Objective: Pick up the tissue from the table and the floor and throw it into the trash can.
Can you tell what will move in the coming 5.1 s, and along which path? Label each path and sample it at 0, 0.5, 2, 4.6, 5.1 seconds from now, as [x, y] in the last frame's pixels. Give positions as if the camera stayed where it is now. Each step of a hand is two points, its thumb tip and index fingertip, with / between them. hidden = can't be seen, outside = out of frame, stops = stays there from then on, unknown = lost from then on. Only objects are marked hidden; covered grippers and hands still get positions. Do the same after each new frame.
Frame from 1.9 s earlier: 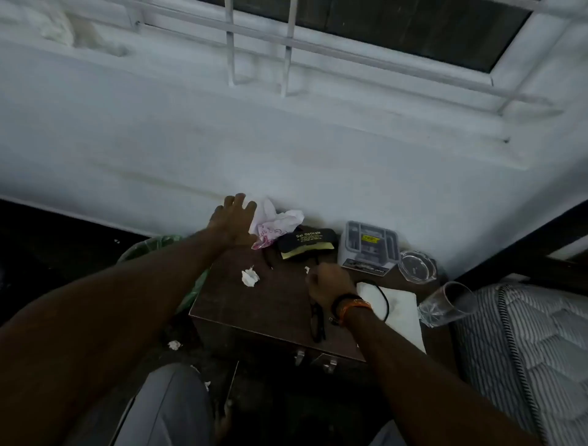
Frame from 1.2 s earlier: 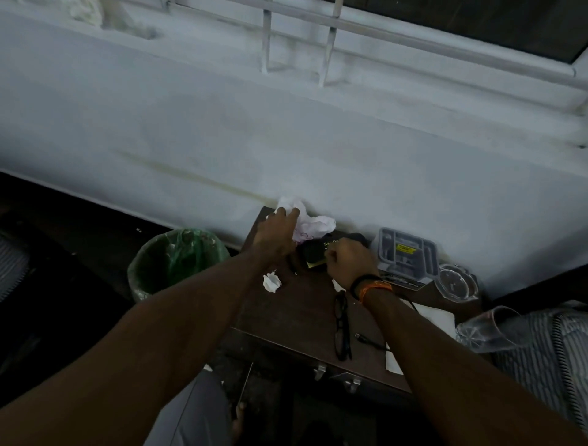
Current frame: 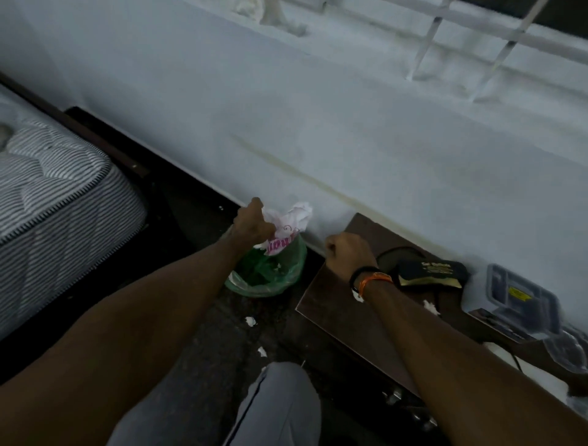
large crumpled white tissue with pink print: [287, 226] [270, 240] hidden [228, 272] [228, 272]
small crumpled white tissue: [357, 295] [357, 295] [357, 295] hidden [228, 267]
white tissue scrap: [250, 321] [250, 321] hidden [240, 330] hidden
white tissue scrap: [268, 373] [268, 373] hidden [251, 349] [249, 274]
left hand: [273, 233]/[261, 213] [271, 241]/[254, 230] [353, 271]/[352, 271] [241, 338]/[240, 334] [231, 260]/[236, 265]
right hand: [334, 253]/[333, 258] [321, 250]/[322, 256] [406, 289]/[399, 302] [247, 357]/[249, 349] [242, 275]/[245, 277]

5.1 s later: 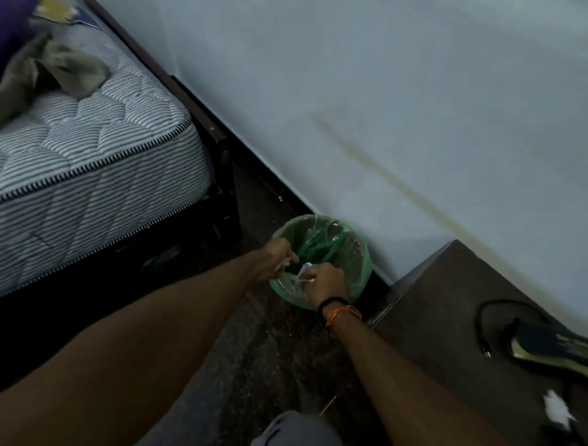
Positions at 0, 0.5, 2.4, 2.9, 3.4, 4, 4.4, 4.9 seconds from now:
small twisted white tissue: [557, 408] [557, 408] hidden hidden [585, 390] [406, 277] [322, 256] hidden
thin white tissue strip: hidden hidden hidden hidden hidden [470, 320] [350, 271] hidden
left hand: [287, 256]/[292, 264] [302, 247]/[315, 246] unknown
right hand: [298, 278]/[300, 281] [355, 259]/[349, 245] outside outside outside [467, 319]/[462, 316] [363, 274]/[355, 270] [373, 258]/[361, 245]

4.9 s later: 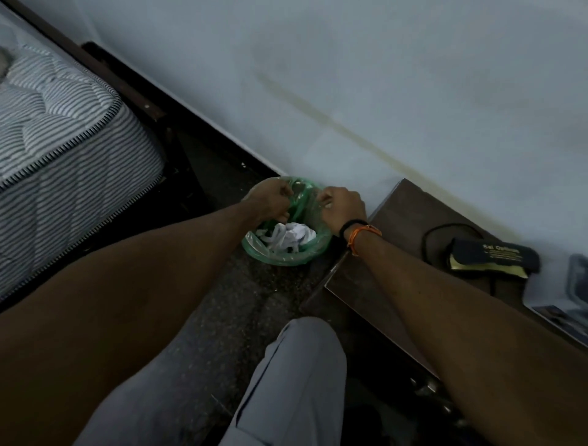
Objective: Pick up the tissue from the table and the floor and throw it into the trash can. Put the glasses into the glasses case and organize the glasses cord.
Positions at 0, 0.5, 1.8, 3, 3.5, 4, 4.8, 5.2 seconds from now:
black-framed glasses: [489, 362] [489, 362] [489, 362] [515, 301] [515, 282] [516, 266] [472, 254] [471, 256]
black glasses case with gold lettering: [492, 258] [492, 258] [499, 259] [476, 256] [471, 250] [466, 251] [457, 249] [457, 250]
left hand: [281, 204]/[291, 198] [376, 241]/[380, 245] [482, 286]/[481, 229] [479, 266]/[479, 241] [465, 263]/[474, 233] [442, 276]/[468, 228] [433, 266]/[466, 225] [432, 263]/[468, 224]
right hand: [330, 211]/[318, 201] [420, 250]/[408, 243] [504, 355]/[503, 359] [523, 303]/[517, 291] [523, 290]/[556, 276] [516, 275]/[538, 261] [493, 262]/[498, 241] [488, 267]/[498, 244]

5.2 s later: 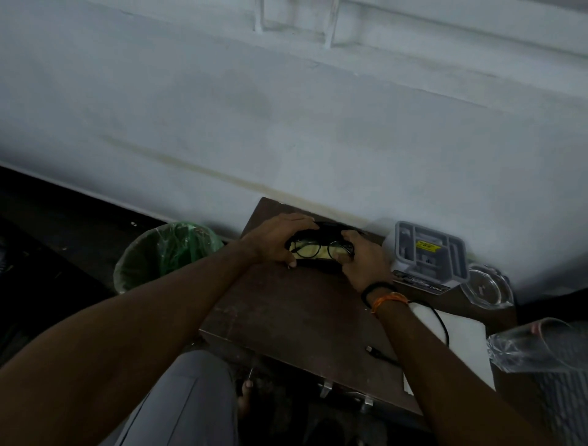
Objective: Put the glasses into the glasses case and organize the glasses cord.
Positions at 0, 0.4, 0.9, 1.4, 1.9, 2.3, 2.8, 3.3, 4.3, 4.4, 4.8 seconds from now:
black glasses case with gold lettering: [321, 246] [324, 247] [325, 252] [325, 250] [325, 247] [281, 217] [274, 217] [302, 226] [314, 224] stops
black cord: [438, 317] [438, 317] [438, 317] [438, 317] [438, 317] [322, 241] [341, 260] [340, 260] [402, 309] [398, 278] [403, 265]
left hand: [295, 266]/[314, 222] [293, 261]/[306, 232] [307, 260]/[310, 238] [306, 254]/[306, 232] [308, 261]/[318, 231] [270, 238]/[268, 208] [264, 234]/[259, 206] [281, 234]/[287, 211] [361, 225]/[372, 218] [359, 224]/[373, 213] [351, 226]/[355, 214]
right hand: [339, 254]/[343, 231] [360, 253]/[354, 246] [341, 261]/[348, 254] [334, 261]/[342, 239] [345, 248]/[345, 228] [328, 263]/[324, 259] [297, 269]/[297, 265] [338, 251]/[339, 242] [391, 236]/[389, 225] [359, 247]/[349, 236] [367, 245]/[354, 244]

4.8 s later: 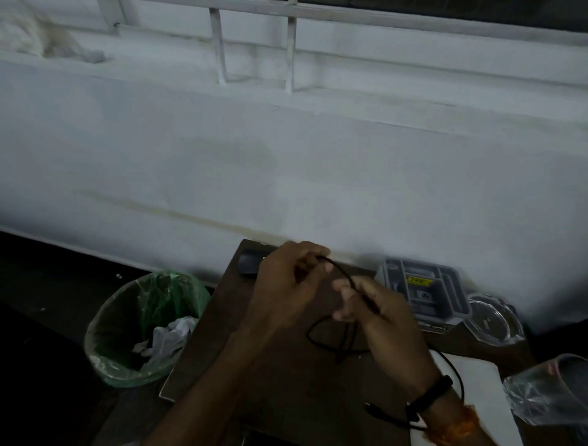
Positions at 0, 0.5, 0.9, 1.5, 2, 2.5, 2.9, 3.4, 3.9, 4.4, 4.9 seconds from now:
black cord: [347, 322] [365, 308] [347, 289] [369, 302] [334, 272] [336, 276] [348, 287] [324, 272] [349, 291] [327, 261] [336, 271]
left hand: [327, 265]/[330, 251] [347, 268]/[378, 282] [331, 252]/[342, 232] [350, 276]/[355, 297] [338, 257]/[357, 249] [343, 272]/[354, 265] [350, 270]/[359, 295] [332, 263]/[342, 261] [353, 286]/[364, 307] [321, 242]/[332, 250] [342, 272]/[347, 272]
right hand: [344, 286]/[330, 286] [363, 272]/[349, 254] [340, 283]/[342, 306] [370, 283]/[361, 282] [351, 295]/[334, 288] [349, 298]/[339, 299] [382, 271]/[368, 262] [340, 307]/[339, 315] [372, 276]/[370, 277] [350, 285]/[344, 299] [348, 309]/[343, 306]

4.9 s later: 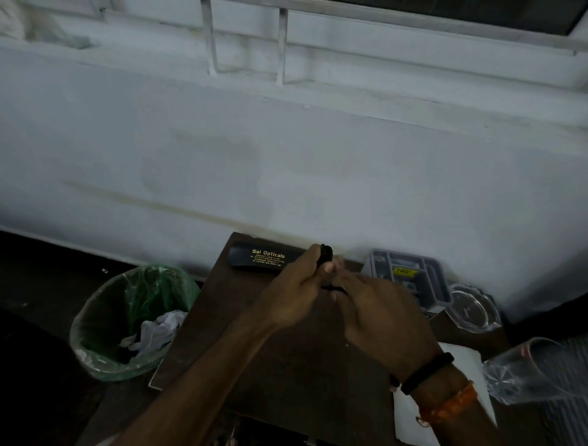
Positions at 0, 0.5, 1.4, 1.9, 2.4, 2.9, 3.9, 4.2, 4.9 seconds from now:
black cord: [325, 262] [341, 278] [336, 272] [348, 295] [338, 284] [335, 281] [353, 281] [343, 280] [347, 282]
left hand: [331, 261]/[336, 262] [341, 266]/[346, 287] [340, 265]/[343, 291] [351, 272]/[346, 299] [335, 255]/[336, 281] [328, 252]/[334, 279] [349, 286]/[346, 274] [342, 283]/[338, 272] [342, 298]/[350, 272]
right hand: [337, 296]/[331, 294] [362, 260]/[354, 266] [343, 278]/[337, 286] [377, 267]/[354, 261] [354, 267]/[347, 259] [329, 283]/[327, 261] [356, 276]/[355, 248] [341, 283]/[341, 254] [353, 285]/[362, 244]

